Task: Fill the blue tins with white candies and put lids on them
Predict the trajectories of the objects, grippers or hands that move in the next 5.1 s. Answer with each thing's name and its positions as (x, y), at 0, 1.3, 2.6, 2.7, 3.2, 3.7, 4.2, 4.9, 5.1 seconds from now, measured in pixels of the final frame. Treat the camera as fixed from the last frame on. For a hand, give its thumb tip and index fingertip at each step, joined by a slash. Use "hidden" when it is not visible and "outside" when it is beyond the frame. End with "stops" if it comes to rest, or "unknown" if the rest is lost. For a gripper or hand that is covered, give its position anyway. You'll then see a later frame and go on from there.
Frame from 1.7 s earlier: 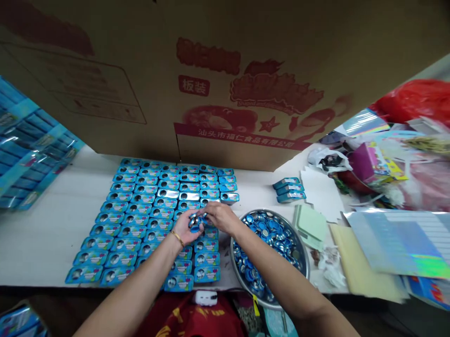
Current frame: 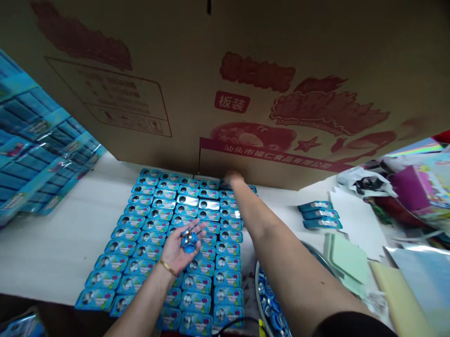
handful of small blue round lids: (188, 241) (184, 240) (190, 238) (190, 240) (193, 245) (189, 246) (199, 257) (186, 265) (187, 268)
left hand: (191, 226)/(198, 219) (184, 225)/(192, 221) (193, 231)/(197, 222) (194, 232)/(198, 222) (200, 236)/(200, 231) (194, 240)/(197, 232) (205, 250)/(208, 235) (195, 255)/(199, 239) (196, 260)/(201, 241)
right hand: (224, 184)/(227, 180) (224, 195)/(225, 187) (225, 204)/(228, 194) (222, 205)/(224, 197) (229, 212)/(227, 211) (225, 214)/(224, 203) (210, 241)/(207, 241) (226, 224)/(224, 211) (227, 224)/(225, 212)

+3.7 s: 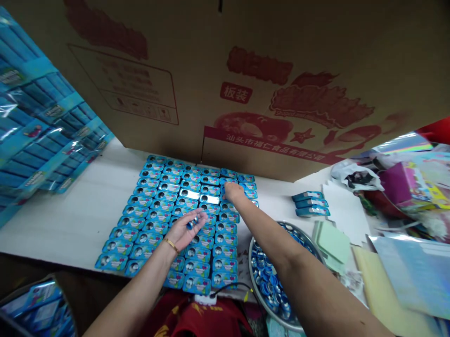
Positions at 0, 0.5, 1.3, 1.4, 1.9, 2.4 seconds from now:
handful of small blue round lids: (193, 222) (201, 231) (191, 237) (191, 238) (200, 256) (192, 252)
small blue round lid: hidden hidden hidden hidden (211, 242) (223, 211)
left hand: (197, 216)/(200, 211) (206, 225)/(210, 214) (198, 228)/(202, 217) (199, 232)/(203, 218) (210, 248)/(213, 229) (193, 234)/(201, 234)
right hand: (225, 199)/(225, 189) (211, 218)/(208, 218) (225, 208)/(224, 197) (226, 208)/(224, 197) (214, 235)/(211, 235) (225, 218)/(226, 206)

